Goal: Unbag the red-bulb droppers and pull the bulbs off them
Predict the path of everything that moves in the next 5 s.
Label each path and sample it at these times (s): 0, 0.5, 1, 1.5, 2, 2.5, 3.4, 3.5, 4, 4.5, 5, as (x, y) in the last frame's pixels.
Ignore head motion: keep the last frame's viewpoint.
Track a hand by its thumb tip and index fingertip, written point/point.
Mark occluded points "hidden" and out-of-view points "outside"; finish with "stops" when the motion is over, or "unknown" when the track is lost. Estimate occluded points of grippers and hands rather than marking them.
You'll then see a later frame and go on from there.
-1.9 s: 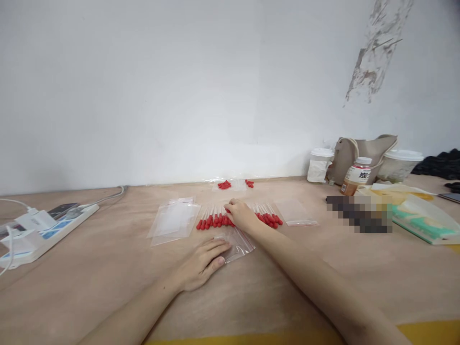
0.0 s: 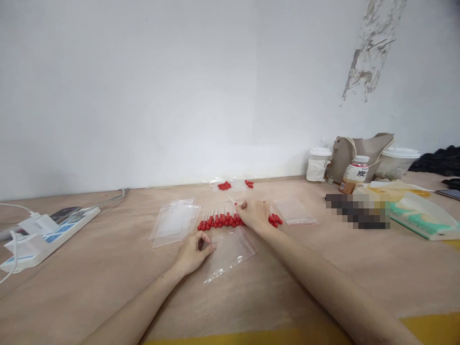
clear zip bag: (227, 253) (224, 260) (177, 223) (172, 225) stops
red dropper bulb: hidden hidden hidden hidden hidden (221, 229) (229, 239) (229, 239) (229, 242) (229, 243) (214, 233)
glass dropper tube: hidden hidden hidden hidden hidden (233, 220) (238, 239) (238, 239) (238, 242) (239, 243) (246, 230)
left hand: (215, 244)/(209, 245) (215, 251)/(207, 251) (165, 225)/(155, 221) (234, 232)/(235, 223) (247, 216)/(246, 216) (217, 235)/(221, 234) (233, 239)/(236, 239) (233, 240)/(235, 243) (230, 241)/(226, 249) (227, 241)/(224, 251) (211, 235)/(218, 228)
right hand: (240, 205)/(243, 213) (257, 214)/(262, 219) (269, 224)/(271, 215) (273, 223)/(277, 216) (273, 222)/(276, 215) (273, 224)/(277, 213) (243, 238)/(240, 238) (243, 239)/(243, 241) (244, 243)/(249, 247) (247, 243)/(253, 248) (253, 232)/(247, 230)

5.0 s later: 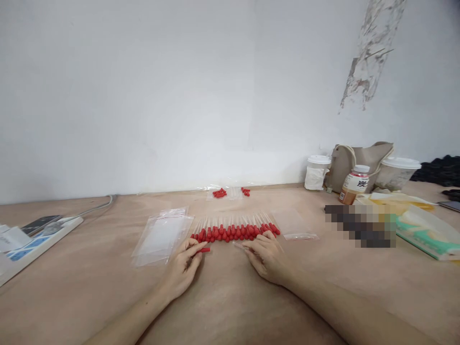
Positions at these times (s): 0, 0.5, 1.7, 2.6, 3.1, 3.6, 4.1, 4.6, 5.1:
red dropper bulb: (206, 250) (206, 256) (224, 248) stops
glass dropper tube: (241, 246) (242, 246) (241, 261) stops
red dropper bulb: hidden hidden (196, 242) (223, 273) (222, 277) (203, 250) (214, 253) (224, 250) hidden
glass dropper tube: hidden hidden hidden (235, 274) (235, 278) (247, 245) (245, 261) stops
red dropper bulb: hidden hidden hidden hidden hidden hidden hidden (219, 227) (216, 261)
left hand: (202, 253)/(211, 243) (208, 260)/(213, 257) (204, 240)/(200, 246) (224, 274)/(225, 279) (215, 274)/(215, 286) (202, 253)/(208, 244) (212, 257)/(213, 252) (225, 224)/(218, 231) (214, 265)/(211, 269)
right hand: (249, 249)/(242, 247) (240, 256)/(243, 256) (233, 280)/(236, 250) (243, 273)/(242, 275) (250, 273)/(251, 279) (257, 251)/(254, 254) (243, 276)/(242, 259) (251, 271)/(248, 247) (255, 253)/(252, 238)

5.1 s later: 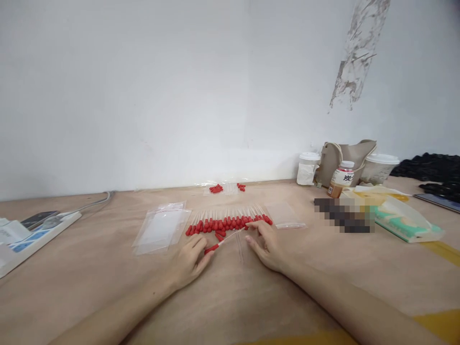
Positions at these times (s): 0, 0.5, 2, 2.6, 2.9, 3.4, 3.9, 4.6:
glass dropper tube: (230, 237) (232, 251) (236, 247) stops
red dropper bulb: hidden hidden hidden (208, 227) (210, 227) (209, 246) (215, 254) (218, 263)
glass dropper tube: hidden hidden hidden hidden hidden (226, 237) (227, 254) (228, 261)
left hand: (210, 252)/(208, 255) (219, 258)/(223, 245) (199, 238)/(200, 233) (216, 230)/(213, 223) (215, 225)/(214, 226) (202, 252)/(209, 247) (215, 261)/(220, 247) (213, 264)/(216, 265)
right hand: (249, 240)/(246, 228) (238, 251)/(236, 252) (225, 257)/(232, 249) (241, 232)/(242, 237) (248, 233)/(245, 236) (236, 255)/(232, 230) (234, 252)/(231, 252) (237, 259)/(238, 263)

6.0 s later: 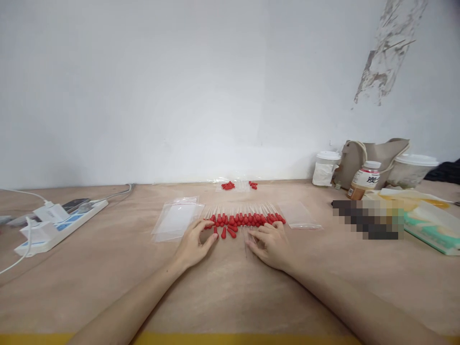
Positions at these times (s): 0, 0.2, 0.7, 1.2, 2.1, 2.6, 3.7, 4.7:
red dropper bulb: hidden hidden (226, 219) (220, 239) (227, 248) (228, 253) (208, 235) hidden
glass dropper tube: hidden hidden hidden (236, 233) (238, 249) (239, 252) (245, 238) hidden
left hand: (214, 234)/(216, 225) (219, 226)/(219, 224) (233, 219)/(229, 223) (213, 242)/(216, 240) (231, 252)/(233, 246) (230, 253)/(221, 259) (213, 239)/(214, 231) (223, 222)/(224, 223)
right hand: (251, 240)/(249, 237) (245, 253)/(245, 237) (254, 234)/(253, 232) (247, 244)/(242, 226) (242, 250)/(241, 249) (244, 251)/(246, 254) (245, 243)/(249, 238) (254, 235)/(255, 218)

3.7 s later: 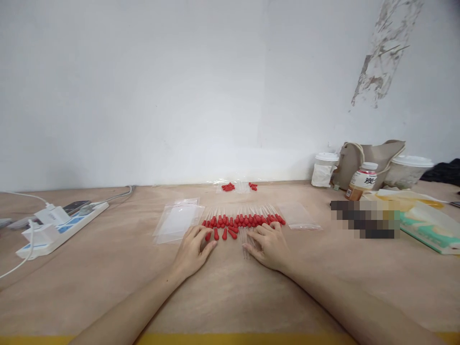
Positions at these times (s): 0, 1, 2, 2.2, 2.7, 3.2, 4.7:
red dropper bulb: hidden (225, 221) (230, 250) (229, 252) (205, 233) (214, 237) hidden
glass dropper tube: hidden (243, 215) (240, 250) (239, 252) (251, 231) (253, 245) hidden
left hand: (214, 241)/(215, 233) (224, 224)/(224, 224) (231, 252)/(231, 253) (227, 252)/(225, 256) (203, 235)/(210, 225) (219, 239)/(220, 234) (220, 233)/(218, 226)
right hand: (246, 245)/(249, 240) (254, 237)/(255, 219) (244, 249)/(241, 251) (247, 250)/(246, 253) (260, 234)/(252, 230) (254, 241)/(251, 238) (252, 258)/(248, 238)

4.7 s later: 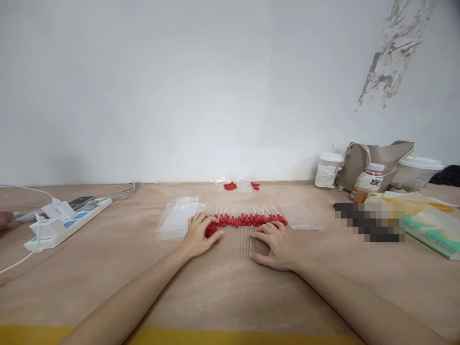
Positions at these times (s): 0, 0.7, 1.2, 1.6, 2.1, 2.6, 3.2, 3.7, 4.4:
red dropper bulb: hidden hidden (217, 218) (216, 215) (232, 242) (233, 252) (225, 250) (232, 220) hidden
glass dropper tube: hidden hidden hidden (224, 204) (245, 241) (242, 252) (253, 239) (263, 233) hidden
left hand: (221, 231)/(219, 224) (223, 218)/(218, 221) (227, 218)/(218, 221) (216, 218)/(213, 220) (228, 244)/(227, 243) (233, 253)/(231, 255) (221, 251)/(227, 250) (234, 228)/(236, 229) (199, 226)/(195, 232)
right hand: (253, 257)/(249, 237) (257, 255)/(251, 236) (255, 258)/(251, 232) (255, 248)/(252, 229) (248, 246)/(242, 235) (246, 251)/(246, 253) (262, 239)/(259, 241) (271, 235)/(267, 235) (261, 251)/(254, 236)

